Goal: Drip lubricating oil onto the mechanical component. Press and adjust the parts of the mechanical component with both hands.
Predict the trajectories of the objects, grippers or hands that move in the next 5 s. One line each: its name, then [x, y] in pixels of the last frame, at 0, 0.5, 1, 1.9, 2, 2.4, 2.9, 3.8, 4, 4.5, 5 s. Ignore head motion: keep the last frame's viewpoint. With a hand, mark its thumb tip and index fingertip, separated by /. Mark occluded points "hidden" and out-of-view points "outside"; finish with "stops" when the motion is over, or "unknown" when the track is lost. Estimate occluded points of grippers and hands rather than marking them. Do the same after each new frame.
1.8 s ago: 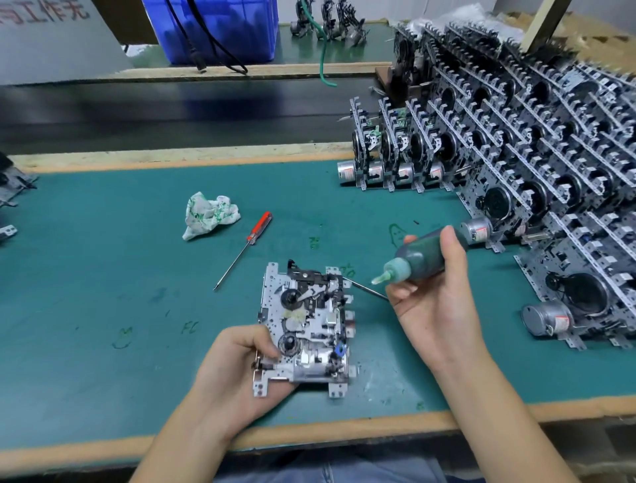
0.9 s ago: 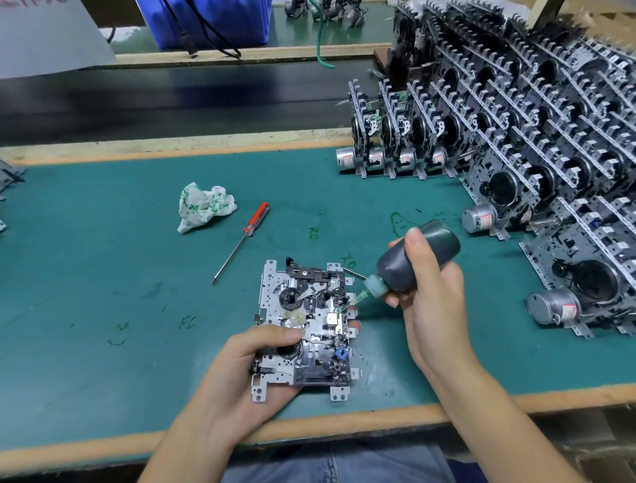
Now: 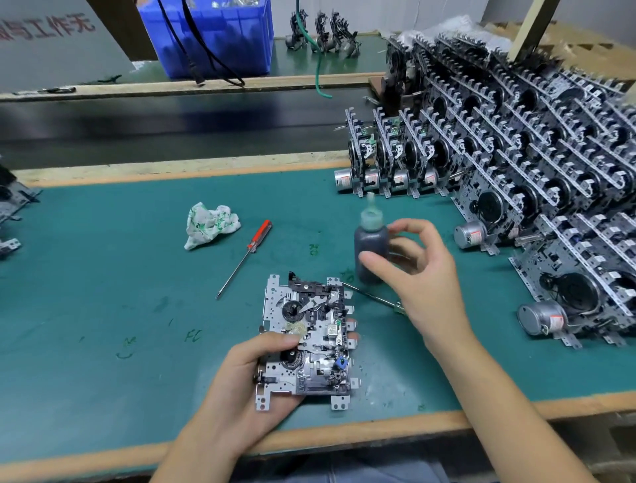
metal cassette mechanism with motor: [308, 339] [307, 340] [321, 340] [328, 327] [328, 327] [331, 322] [336, 328] [335, 327] [332, 326] stops
left hand: [311, 363]/[336, 339] [312, 363]/[337, 343] [322, 282]/[336, 311] [326, 377]/[265, 385] [329, 385]/[265, 383] [329, 378]/[270, 375] [339, 394]/[273, 377] [322, 379]/[265, 381] [310, 367]/[257, 376] [316, 355]/[260, 377] [332, 361]/[261, 378]
right hand: [359, 255]/[385, 233] [371, 247]/[388, 215] [357, 373]/[388, 338] [349, 374]/[393, 356] [351, 366]/[396, 357] [352, 363]/[395, 355] [357, 366]/[405, 355] [362, 362]/[406, 359] [359, 384]/[407, 364] [356, 383]/[405, 365] [355, 377]/[404, 363]

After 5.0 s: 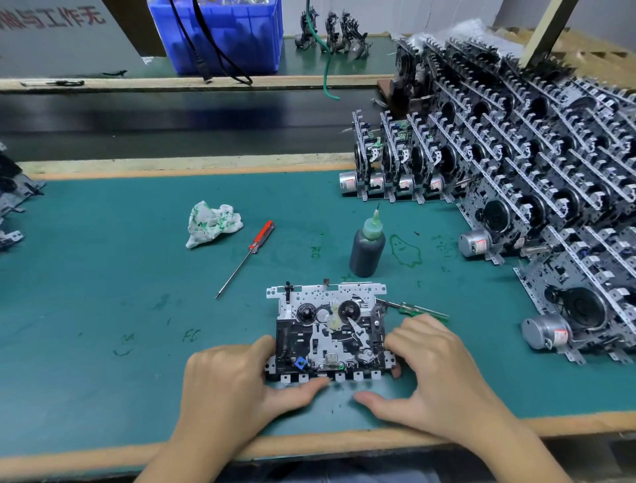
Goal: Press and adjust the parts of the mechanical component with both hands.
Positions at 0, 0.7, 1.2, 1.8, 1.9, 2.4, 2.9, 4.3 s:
metal cassette mechanism with motor: [329, 333] [321, 361] [324, 364] [336, 367] [335, 368] [340, 366] stops
left hand: [329, 368]/[257, 382] [268, 316]/[230, 369] [274, 316]/[238, 354] [352, 350]/[356, 345] [353, 351]/[355, 347] [360, 344]/[361, 341] stops
right hand: [352, 385]/[403, 372] [364, 368]/[379, 398] [349, 410]/[383, 377] [338, 385]/[338, 339] [337, 388]/[335, 340] [344, 382]/[341, 341] [365, 373]/[381, 355] [330, 383]/[344, 347]

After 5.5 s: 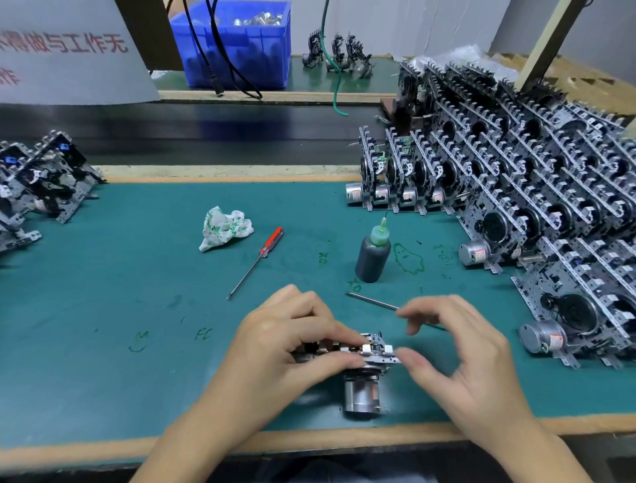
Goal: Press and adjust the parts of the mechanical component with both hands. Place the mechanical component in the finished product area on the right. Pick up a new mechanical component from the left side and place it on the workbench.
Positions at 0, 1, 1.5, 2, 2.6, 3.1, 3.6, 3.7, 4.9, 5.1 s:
metal cassette mechanism with motor: [348, 362] [463, 251] [459, 239] [458, 235] [455, 230] stops
metal cassette mechanism with motor: [69, 175] [69, 175] [69, 175] [69, 175] [69, 175] [52, 186] [140, 190] [172, 212] [346, 333] [344, 333]
left hand: [366, 351]/[369, 339] [457, 209]/[464, 195] [466, 222]/[465, 186] [462, 226]/[472, 186] [178, 223]/[169, 214] [39, 170]/[16, 167] [129, 189]/[128, 171] [153, 215]/[152, 201] [325, 381]/[322, 287] [325, 385]/[324, 290]
right hand: [392, 339]/[393, 322] [459, 214]/[496, 242] [471, 194]/[479, 203] [483, 190]/[491, 190] [150, 196]/[171, 197] [33, 142]/[3, 132] [156, 160]/[133, 157] [196, 201]/[174, 190] [380, 314]/[373, 303] [369, 323]/[365, 317]

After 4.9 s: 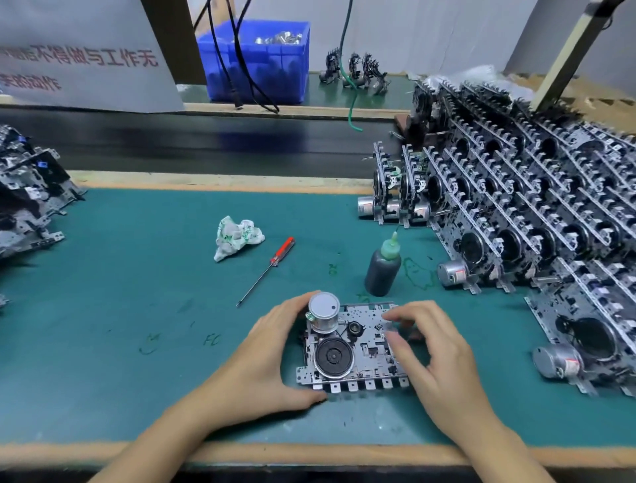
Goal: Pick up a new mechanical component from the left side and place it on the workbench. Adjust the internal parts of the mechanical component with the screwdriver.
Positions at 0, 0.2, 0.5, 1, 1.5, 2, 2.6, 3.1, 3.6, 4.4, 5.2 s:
metal cassette mechanism with motor: [353, 347] [351, 347] [352, 346] [354, 349] [354, 347] [355, 347] [357, 340] [315, 346] [316, 356] stops
green-handled screwdriver: [437, 324] [437, 324] [437, 324] [437, 324] [437, 324] [437, 324] [437, 324] [437, 324] [400, 344] [387, 377] [389, 402]
left hand: [330, 394]/[332, 299] [331, 398]/[333, 302] [344, 394]/[339, 304] [350, 412]/[340, 305] [348, 416]/[340, 305] [347, 412]/[340, 307] [340, 403]/[307, 275] [308, 297]/[362, 316] [295, 320]/[348, 324] [286, 311]/[343, 327] [289, 308]/[346, 328]
right hand: [388, 329]/[382, 318] [377, 337]/[373, 331] [377, 338]/[374, 334] [383, 334]/[375, 328] [374, 276]/[390, 243] [372, 333]/[374, 290] [368, 401]/[354, 299] [340, 376]/[313, 386] [402, 349]/[403, 338] [362, 347]/[391, 390] [346, 368]/[372, 417]

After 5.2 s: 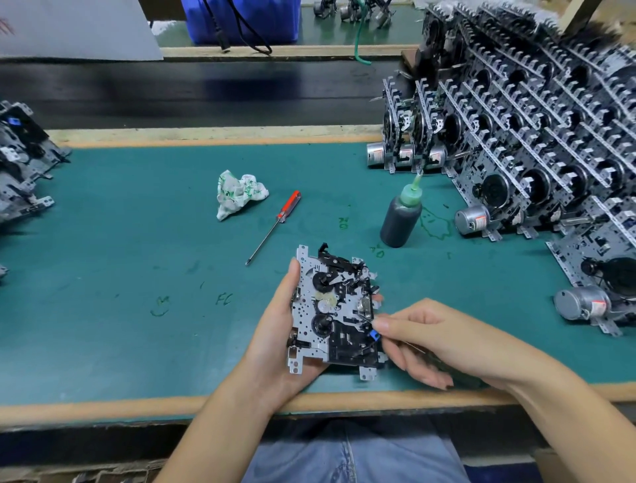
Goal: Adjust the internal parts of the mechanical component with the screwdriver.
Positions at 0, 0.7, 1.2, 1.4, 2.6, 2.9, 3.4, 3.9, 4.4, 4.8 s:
metal cassette mechanism with motor: [334, 312] [335, 311] [337, 311] [337, 312] [335, 306] [334, 316] [339, 319] [335, 318] [347, 318] [363, 298]
green-handled screwdriver: [422, 350] [425, 349] [440, 361] [442, 360] [441, 349] [439, 366] [444, 362] [435, 351] [460, 277] [460, 277]
left hand: [303, 263]/[363, 280] [303, 262]/[364, 280] [305, 262]/[363, 280] [306, 262]/[365, 280] [271, 251]/[361, 275] [294, 270]/[365, 288] [300, 268]/[367, 288] [299, 265]/[362, 284] [362, 244]/[376, 296] [365, 343]/[308, 334]
right hand: [367, 320]/[397, 365] [370, 319]/[402, 369] [365, 313]/[424, 355] [367, 316]/[428, 347] [385, 291]/[420, 338] [368, 312]/[415, 369] [364, 318]/[430, 356] [378, 304]/[420, 367] [389, 347]/[407, 315] [395, 331]/[425, 319]

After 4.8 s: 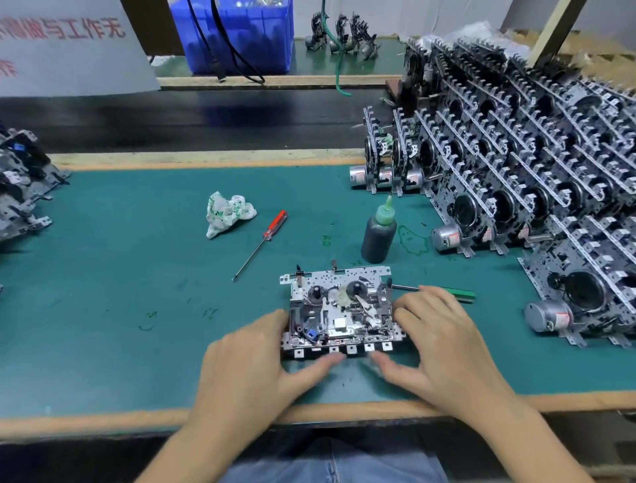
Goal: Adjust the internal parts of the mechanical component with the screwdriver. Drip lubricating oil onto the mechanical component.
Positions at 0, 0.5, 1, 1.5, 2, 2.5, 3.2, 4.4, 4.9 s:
oil bottle with green nozzle: [379, 235] [379, 235] [379, 235] [379, 235] [379, 235] [379, 235] [379, 235] [439, 273] [412, 284]
metal cassette mechanism with motor: [340, 312] [341, 314] [343, 312] [345, 316] [346, 314] [349, 319] [322, 300] stops
left hand: [338, 354]/[288, 347] [346, 360]/[277, 359] [339, 374]/[274, 363] [328, 374]/[278, 364] [340, 372]/[277, 364] [347, 388]/[283, 368] [326, 343]/[264, 355] [324, 341]/[268, 357] [323, 350]/[267, 359]
right hand: [370, 343]/[401, 332] [362, 356]/[406, 351] [365, 350]/[408, 349] [370, 347]/[408, 339] [366, 347]/[406, 343] [362, 358]/[407, 344] [396, 258]/[409, 237] [429, 258]/[422, 257] [404, 267]/[401, 277]

